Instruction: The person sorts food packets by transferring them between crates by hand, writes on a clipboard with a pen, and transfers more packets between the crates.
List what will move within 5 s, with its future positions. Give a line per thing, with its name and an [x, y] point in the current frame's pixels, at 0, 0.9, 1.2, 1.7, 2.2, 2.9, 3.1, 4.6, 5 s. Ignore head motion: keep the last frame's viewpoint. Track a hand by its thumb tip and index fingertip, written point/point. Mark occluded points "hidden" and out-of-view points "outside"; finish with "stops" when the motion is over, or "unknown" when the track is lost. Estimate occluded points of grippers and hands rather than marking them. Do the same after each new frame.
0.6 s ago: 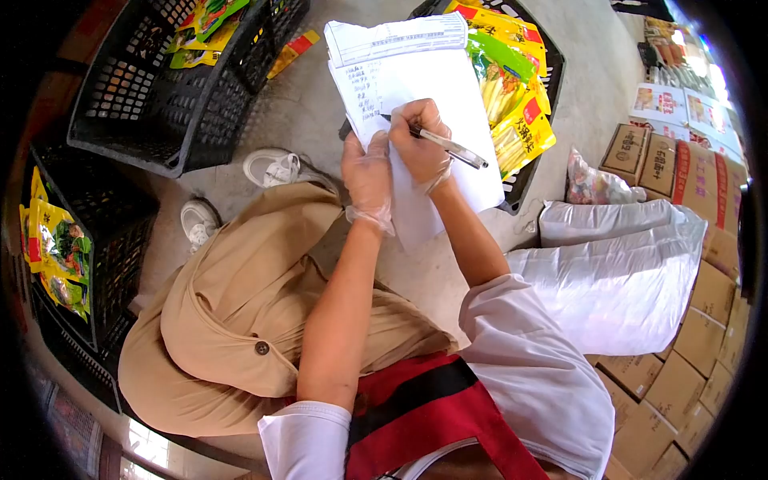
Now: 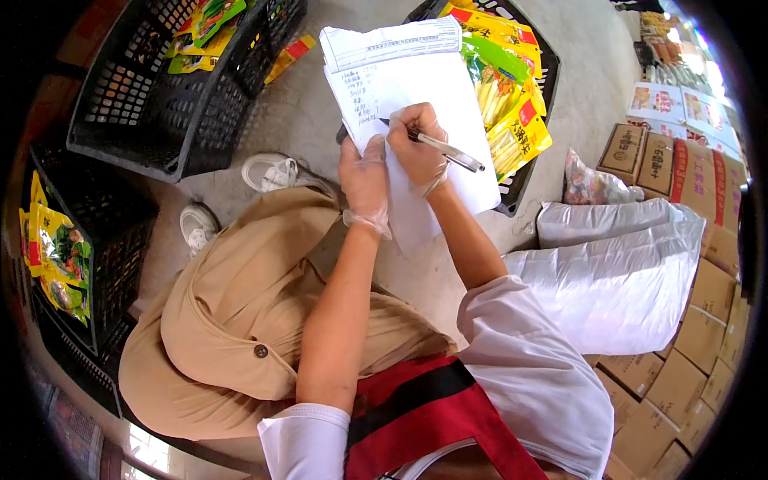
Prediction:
pen: [437, 145] [439, 144] [453, 135] [479, 167] [465, 158] hidden hidden hidden hidden
yellow and green food packet: [216, 17] [216, 17] [216, 17] [216, 17] [216, 17] [200, 10] [213, 8] hidden [34, 194]
yellow and green food packet: hidden hidden hidden hidden hidden outside outside outside [65, 106]
left hand: [378, 139]/[374, 129] [377, 139]/[372, 129] [378, 140]/[372, 129] [337, 154]/[330, 152] unknown
right hand: [393, 123]/[403, 122] [399, 120]/[408, 121] [415, 112]/[421, 112] [495, 141]/[509, 117] [495, 146]/[515, 109] [211, 26]/[191, 15] [220, 16]/[201, 8] outside unknown

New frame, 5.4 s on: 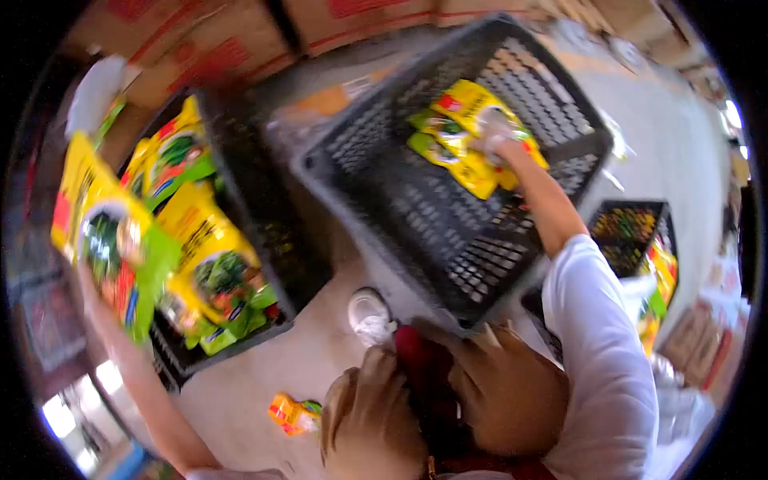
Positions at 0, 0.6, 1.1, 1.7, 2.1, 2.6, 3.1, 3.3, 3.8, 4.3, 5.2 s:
yellow and green food packet: [112, 235] [127, 188] [127, 188] [127, 188] [127, 188] [127, 188] [127, 188] hidden hidden hidden hidden
yellow and green food packet: [480, 116] [444, 98] [127, 256] [128, 262] [128, 262] [128, 262] [128, 262] hidden hidden hidden hidden
yellow and green food packet: hidden hidden [458, 123] [495, 126] [158, 292] [188, 297] [182, 307] stops
yellow and green food packet: hidden hidden [454, 159] [454, 159] [454, 159] [463, 141] [362, 163] [204, 253] [155, 198] [156, 217] [156, 217]
yellow and green food packet: hidden hidden [497, 130] [497, 130] [497, 130] [497, 130] [497, 130] [497, 130] [491, 127] [517, 91] [139, 229]
left hand: [85, 261]/[98, 239] [347, 292]/[269, 178] [121, 288]/[121, 266] [289, 311]/[280, 238] [119, 316]/[135, 284] [157, 312]/[118, 298] [456, 240]/[375, 152] [216, 279]/[220, 248] [132, 206]/[122, 204] [233, 215]/[252, 184] [130, 238]/[130, 239]
right hand: [469, 146]/[490, 111] [474, 167]/[471, 152] [438, 142]/[463, 106] [499, 117]/[493, 88] [439, 111]/[441, 99] [477, 156]/[472, 124] [444, 228]/[426, 155] [391, 284]/[365, 246] [490, 155]/[507, 121] [520, 97]/[531, 103] [505, 147]/[503, 120]

